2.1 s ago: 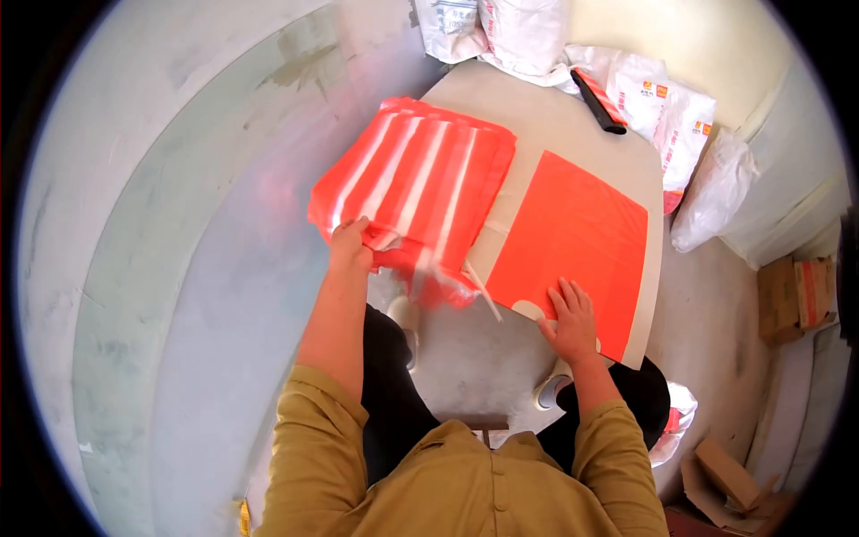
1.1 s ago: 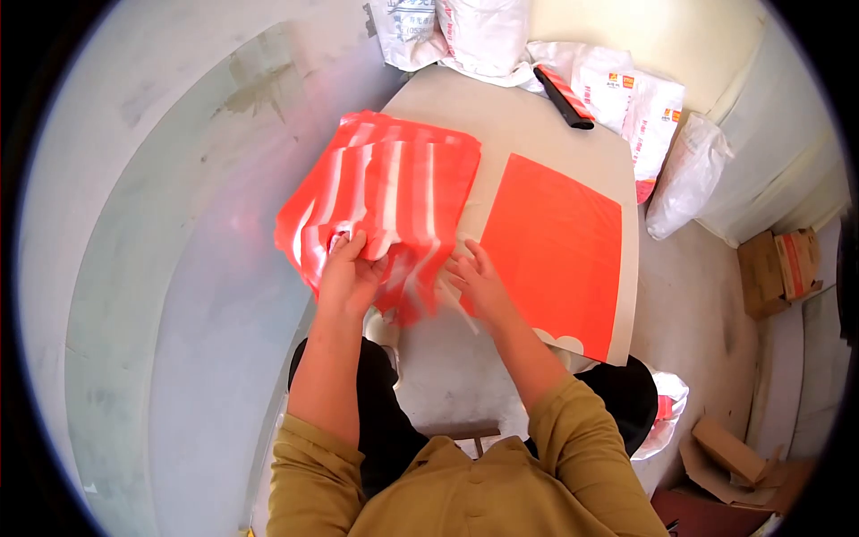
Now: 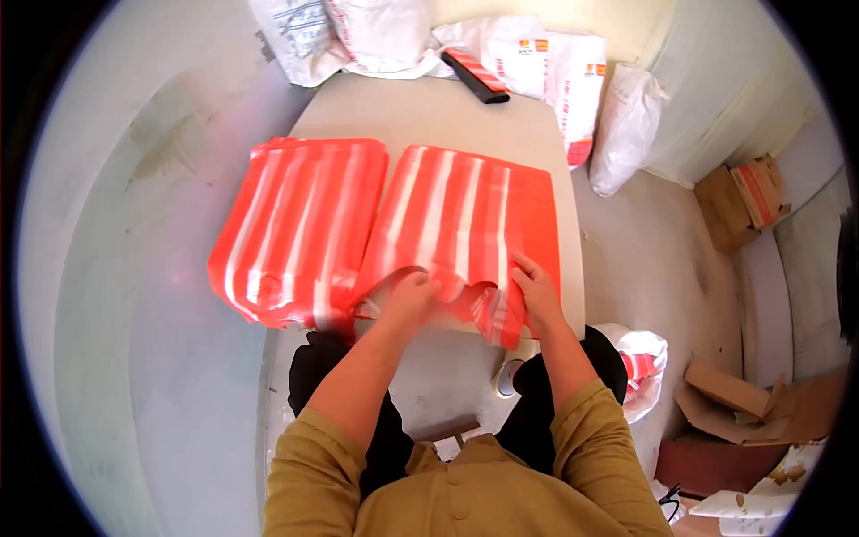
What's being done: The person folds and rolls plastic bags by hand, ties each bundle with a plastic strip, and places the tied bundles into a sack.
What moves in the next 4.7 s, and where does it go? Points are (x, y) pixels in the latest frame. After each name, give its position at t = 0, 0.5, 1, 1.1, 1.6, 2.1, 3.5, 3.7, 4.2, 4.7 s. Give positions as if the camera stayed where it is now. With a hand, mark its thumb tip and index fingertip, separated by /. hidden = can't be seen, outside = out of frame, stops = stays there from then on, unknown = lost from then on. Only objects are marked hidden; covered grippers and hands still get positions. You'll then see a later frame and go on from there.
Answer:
red and white striped plastic bag bundle: (443, 228) (466, 233) (477, 234) (480, 232) (476, 221) (475, 217) (468, 217) stops
left hand: (436, 281)/(439, 281) (433, 284)/(428, 284) (493, 333)/(515, 314) (498, 332)/(518, 311) (481, 273)/(473, 281) (464, 265)/(454, 246) (393, 259)/(391, 239) (432, 252)/(428, 236) (432, 271)/(436, 248) (432, 267)/(433, 252)
right hand: (511, 274)/(508, 255) (514, 316)/(507, 298) (509, 350)/(497, 340) (510, 344)/(499, 334) (523, 287)/(514, 261) (514, 279)/(502, 260) (476, 275)/(467, 268) (481, 258)/(471, 254) (476, 259)/(471, 246) (475, 261)/(469, 249)

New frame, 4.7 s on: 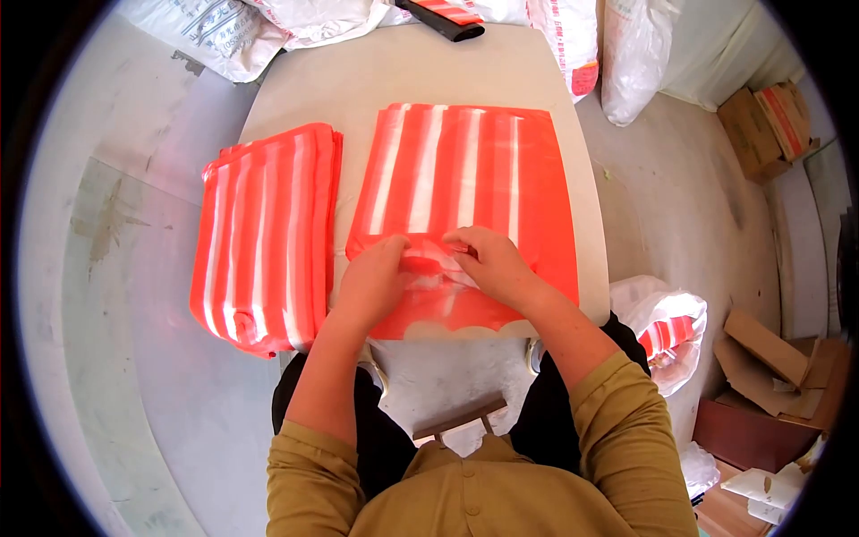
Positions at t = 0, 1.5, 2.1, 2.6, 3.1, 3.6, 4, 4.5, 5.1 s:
red and white striped plastic bag bundle: (443, 188) (444, 189) (448, 197) (448, 197) (450, 195) (447, 227) stops
left hand: (405, 270)/(403, 251) (406, 274)/(428, 262) (432, 291)/(436, 275) (437, 270)/(430, 265) (424, 283)/(439, 263) (424, 309)/(436, 299) (426, 289)/(415, 274) (385, 277)/(373, 282) (385, 269)/(376, 271)
right hand: (457, 254)/(448, 237) (446, 313)/(447, 309) (455, 280)/(453, 281) (460, 297)/(449, 289) (467, 286)/(452, 266) (488, 315)/(469, 296) (519, 284)/(516, 267) (515, 267)/(517, 246) (532, 261)/(536, 266)

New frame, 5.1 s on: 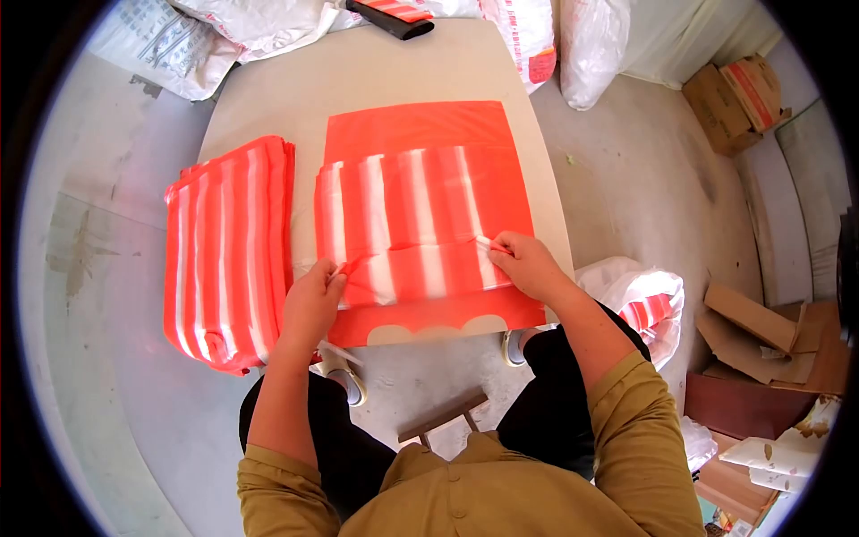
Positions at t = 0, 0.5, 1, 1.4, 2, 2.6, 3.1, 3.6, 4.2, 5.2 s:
red and white striped plastic bag bundle: (407, 226) (407, 226) (407, 230) (404, 232) (403, 228) (411, 251) stops
left hand: (343, 276)/(334, 278) (338, 280)/(331, 289) (335, 292)/(327, 287) (370, 319)/(374, 290) (347, 300)/(363, 270) (334, 275)/(323, 254) (322, 278)/(319, 260) (331, 274)/(323, 255) (393, 291)/(390, 251) (357, 306)/(372, 267)
right hand: (491, 253)/(496, 258) (499, 241)/(502, 245) (509, 248)/(512, 235) (482, 291)/(464, 261) (490, 274)/(461, 253) (495, 228)/(498, 219) (508, 230)/(508, 227) (502, 226)/(506, 231) (425, 267)/(420, 227) (458, 282)/(430, 256)

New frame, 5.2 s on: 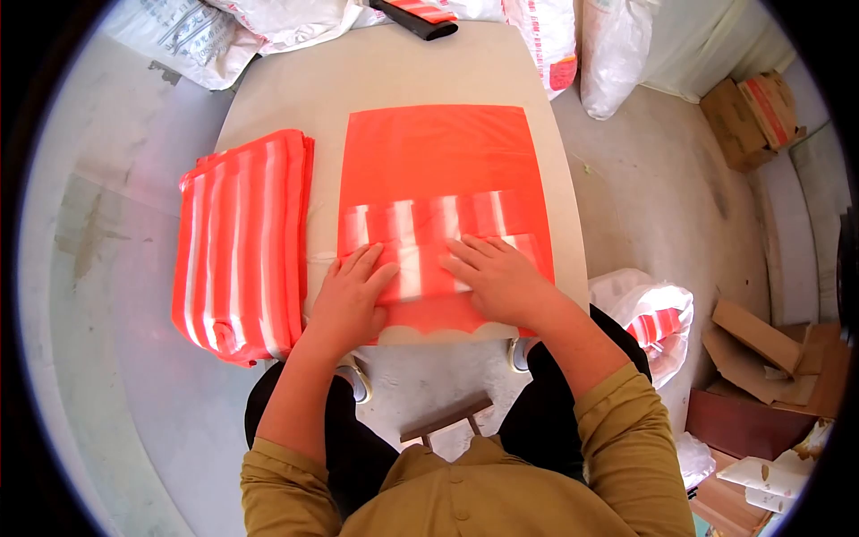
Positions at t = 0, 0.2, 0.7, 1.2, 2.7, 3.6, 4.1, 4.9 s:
thin white plastic strip: (345, 347) (345, 347) (345, 347) (345, 347) (345, 347) (345, 347) (345, 347) (320, 335)
left hand: (370, 305)/(388, 267) (368, 306)/(388, 268) (365, 302)/(382, 270) (361, 257)/(340, 227) (340, 280)/(340, 283) (388, 296)/(387, 265) (418, 297)/(417, 249) (324, 340)/(323, 333)
right hand: (473, 286)/(447, 259) (479, 282)/(453, 256) (480, 279)/(461, 262) (514, 239)/(522, 227) (538, 253)/(539, 238) (482, 273)/(476, 256) (439, 288)/(431, 237) (452, 282)/(449, 239)

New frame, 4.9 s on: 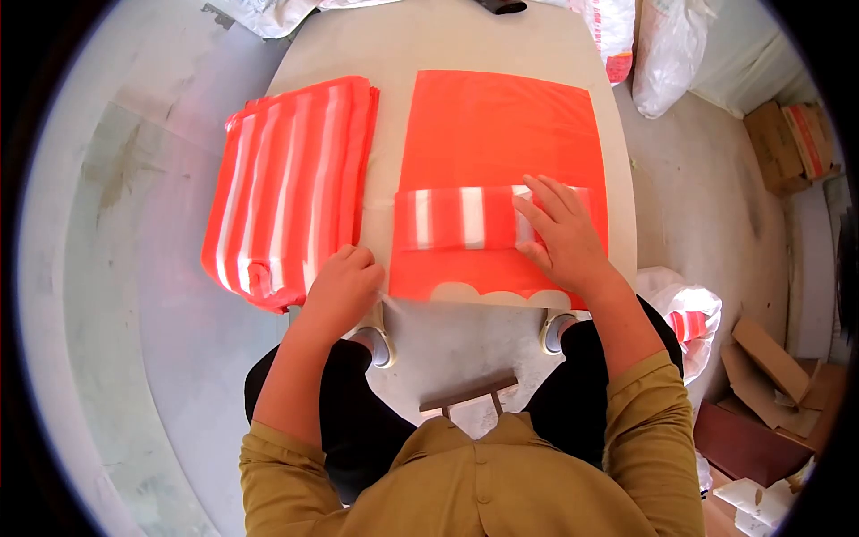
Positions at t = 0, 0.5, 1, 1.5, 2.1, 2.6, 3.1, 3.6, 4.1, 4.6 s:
red and white striped plastic bag bundle: (491, 217) (493, 216) (493, 216) (493, 216) (502, 216) (495, 213) (537, 235) (479, 236) (477, 234) (482, 219)
thin white plastic strip: (368, 285) (351, 216) (428, 251) (478, 219) (560, 220) (664, 140) (612, 168) (519, 236) (504, 206) (463, 221)
left hand: (371, 290)/(373, 282) (342, 225)/(346, 233) (423, 251)/(423, 245) (408, 240)/(406, 240) (487, 228)/(481, 202) (492, 231)/(509, 203) (517, 242)/(528, 230) (481, 220)/(477, 209) (464, 230)/(470, 211) (493, 258)/(506, 246)
right hand: (518, 242)/(519, 199) (489, 257)/(479, 214) (446, 264)/(436, 243) (555, 202)/(558, 203) (538, 219)/(536, 212) (671, 169)/(657, 163) (616, 169)/(602, 167) (535, 237)/(537, 237) (515, 217)/(501, 221) (475, 240)/(467, 236)

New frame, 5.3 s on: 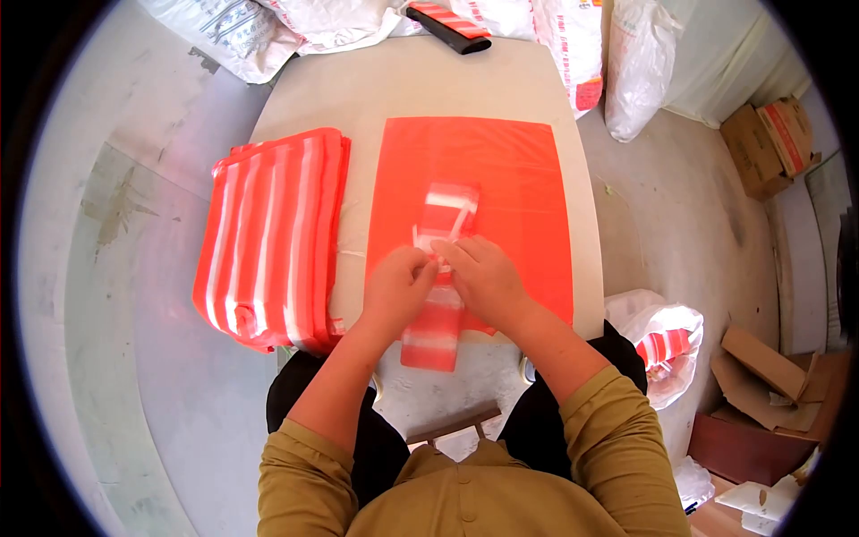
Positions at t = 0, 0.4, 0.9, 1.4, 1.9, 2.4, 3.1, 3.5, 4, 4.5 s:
red and white striped plastic bag bundle: (440, 278) (446, 279) (447, 283) (452, 277) (459, 281) stops
thin white plastic strip: (440, 251) (444, 264) (449, 256) (448, 261) (451, 266) (456, 267) (468, 250) (458, 248) (454, 253) (455, 260)
left hand: (433, 266)/(427, 269) (438, 272)/(436, 269) (427, 262)/(423, 263) (418, 264)/(403, 271) (435, 269)/(421, 279) (449, 273)/(440, 283) (458, 270)/(457, 268) (454, 260)/(455, 264) (459, 277)/(455, 273) (452, 264)/(451, 269)
right hand: (455, 269)/(443, 254) (455, 279)/(449, 277) (466, 255)/(466, 256) (479, 253)/(482, 265) (466, 261)/(470, 273) (457, 278)/(474, 285) (467, 276)/(463, 272) (468, 275)/(457, 260) (471, 268)/(465, 262) (461, 269)/(455, 255)

